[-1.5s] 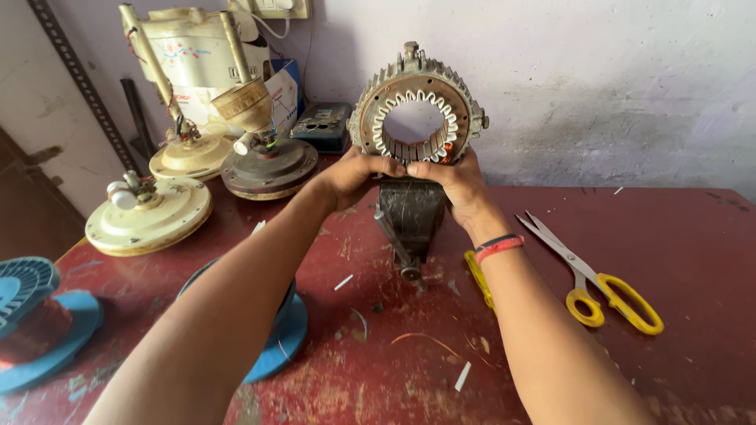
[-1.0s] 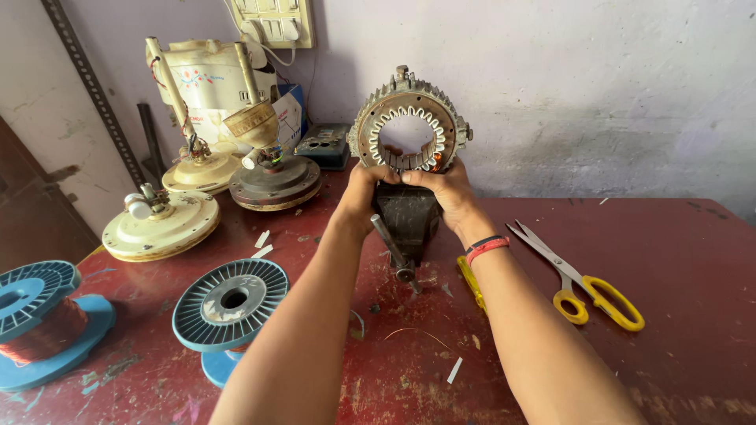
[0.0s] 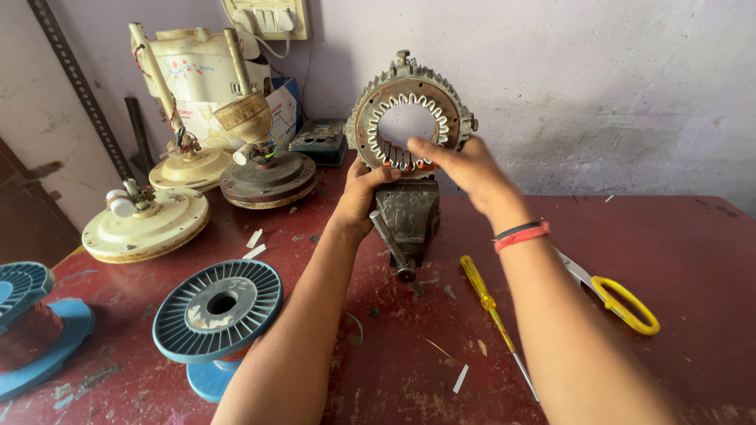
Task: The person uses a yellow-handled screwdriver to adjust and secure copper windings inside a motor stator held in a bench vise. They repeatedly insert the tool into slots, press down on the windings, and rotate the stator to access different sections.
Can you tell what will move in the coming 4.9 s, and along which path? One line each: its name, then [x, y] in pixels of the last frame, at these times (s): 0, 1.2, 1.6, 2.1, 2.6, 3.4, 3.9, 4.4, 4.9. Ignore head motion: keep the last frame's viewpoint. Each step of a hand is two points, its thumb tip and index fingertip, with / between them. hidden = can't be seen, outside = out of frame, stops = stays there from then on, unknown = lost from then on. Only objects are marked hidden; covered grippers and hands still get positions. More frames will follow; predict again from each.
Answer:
thin copper wire strand: [436, 347] hidden hidden [319, 176] [321, 188] [332, 276] [322, 322] [358, 322] [389, 322]
left hand: [395, 174]/[389, 149] [389, 167]/[386, 145] [389, 171]/[379, 149] [388, 172]/[385, 153] [390, 174]/[387, 151] [390, 175]/[382, 141] [373, 161]/[376, 137] [308, 114]/[315, 119] [383, 179]/[407, 163]
right hand: [411, 148]/[423, 142] [376, 235]/[386, 236] [367, 317]/[344, 299] [395, 179]/[400, 172] [391, 172]/[395, 166] [360, 302]/[393, 302] [374, 396]/[354, 334] [462, 256]/[428, 232] [403, 240]/[427, 243]

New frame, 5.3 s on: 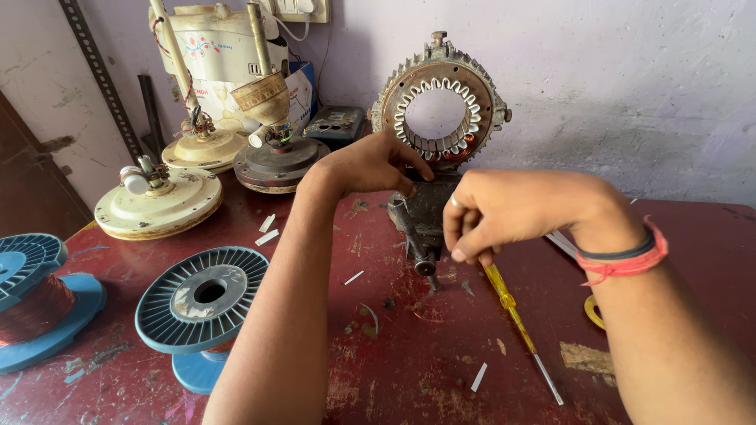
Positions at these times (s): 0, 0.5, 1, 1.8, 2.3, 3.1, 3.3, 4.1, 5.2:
left hand: [408, 197]/[427, 179] [419, 172]/[421, 165] [328, 80]/[359, 101] [353, 95]/[413, 106] [353, 91]/[409, 103] [351, 88]/[409, 104] [360, 90]/[410, 106] [358, 96]/[416, 116] [385, 154]/[411, 137]
right hand: [456, 256]/[457, 252] [451, 152]/[445, 149] [437, 158]/[432, 126] [409, 161]/[436, 138] [401, 162]/[420, 130] [402, 166]/[420, 127] [404, 167]/[419, 129] [429, 159]/[431, 140] [420, 162]/[422, 156]

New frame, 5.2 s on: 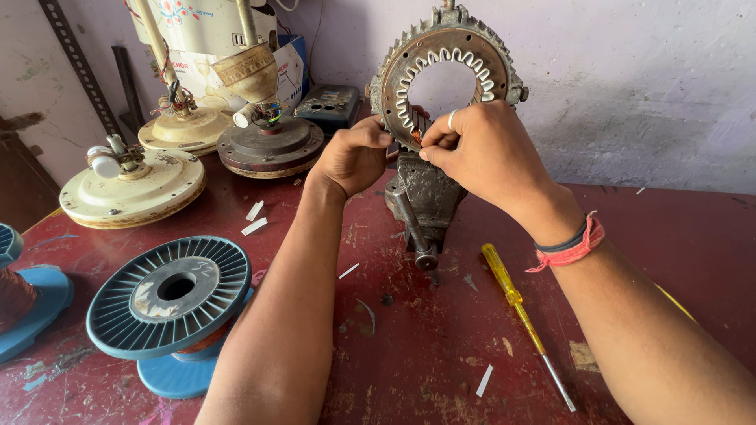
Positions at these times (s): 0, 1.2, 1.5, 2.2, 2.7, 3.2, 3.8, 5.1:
left hand: [384, 139]/[413, 120] [419, 147]/[425, 123] [421, 149]/[421, 123] [419, 150]/[426, 122] [419, 149]/[420, 127] [418, 146]/[418, 121] [415, 146]/[420, 118] [416, 136]/[414, 104]
right hand: [424, 149]/[426, 142] [444, 136]/[449, 132] [448, 146]/[451, 148] [449, 143]/[451, 146] [442, 145]/[445, 149] [450, 158]/[451, 164] [447, 169]/[448, 176] [438, 141]/[447, 145]

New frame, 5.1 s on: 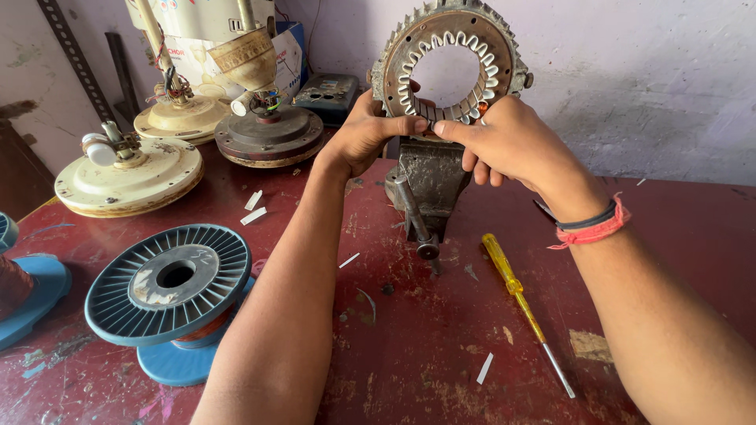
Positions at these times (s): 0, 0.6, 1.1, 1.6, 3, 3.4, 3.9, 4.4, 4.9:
yellow-handled screwdriver: [515, 288] [515, 288] [515, 288] [532, 255] [568, 50] [566, 52] [559, 55] [539, 65] [527, 71]
left hand: [419, 126]/[416, 93] [418, 127]/[404, 103] [414, 129]/[405, 95] [417, 130]/[407, 98] [418, 129]/[412, 97] [420, 129]/[411, 96] [431, 128]/[416, 99] stops
right hand: [442, 131]/[450, 135] [446, 139]/[454, 147] [491, 253]/[520, 245] [503, 225]/[506, 223] [610, 3]/outside [606, 5]/outside [567, 14]/outside [527, 56]/[509, 49] [524, 54]/[511, 46]

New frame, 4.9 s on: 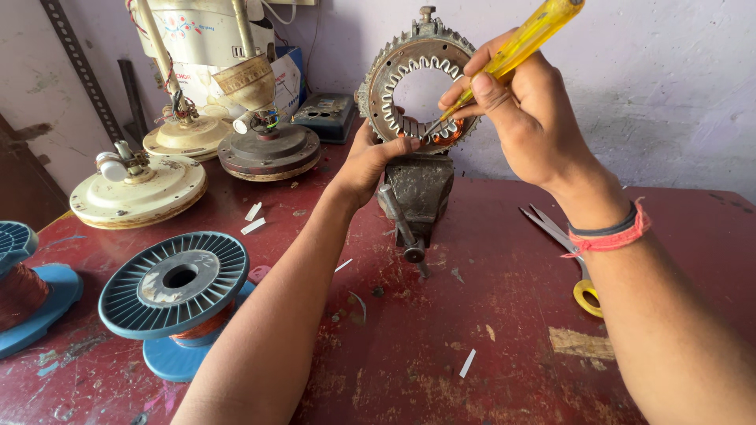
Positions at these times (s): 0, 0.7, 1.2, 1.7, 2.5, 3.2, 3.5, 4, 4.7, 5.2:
yellow-handled screwdriver: [472, 92] [468, 97] [459, 171] [423, 190] [452, 200] [442, 216] [465, 193] [517, 39] [497, 62] [493, 67]
right hand: [476, 77]/[470, 69] [463, 84]/[461, 82] [438, 157]/[443, 154] [415, 170]/[417, 169] [440, 173]/[440, 178] [432, 189]/[433, 192] [441, 172]/[448, 177] [485, 49]/[496, 17] [471, 61]/[475, 65] [464, 74]/[466, 79]

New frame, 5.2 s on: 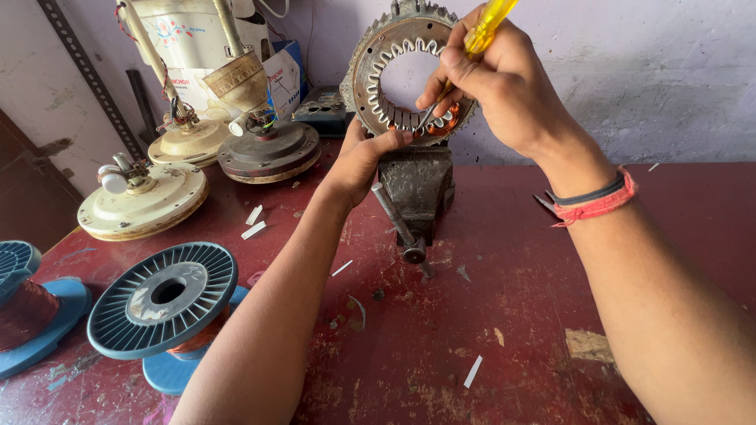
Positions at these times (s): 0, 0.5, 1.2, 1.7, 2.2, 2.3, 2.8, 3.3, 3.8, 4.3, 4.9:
yellow-handled screwdriver: [477, 42] [451, 39] [461, 34] [469, 42] [465, 54] [462, 55] [459, 66] [476, 62] [477, 62] [457, 91] [398, 193]
left hand: [404, 135]/[392, 107] [404, 134]/[390, 106] [405, 136]/[392, 106] [405, 134]/[393, 105] [406, 135]/[391, 107] [407, 136]/[392, 108] [401, 135]/[392, 104] [397, 133]/[392, 104] [395, 133]/[392, 105] [392, 132]/[392, 106] [389, 135]/[391, 103]
right hand: [447, 53]/[451, 59] [423, 79]/[428, 71] [426, 72]/[436, 71] [435, 76]/[443, 75] [432, 84]/[439, 84] [428, 87]/[435, 86] [422, 90]/[428, 89] [421, 83]/[433, 82] [420, 84]/[439, 83] [409, 100]/[422, 104] [378, 165]/[390, 167]

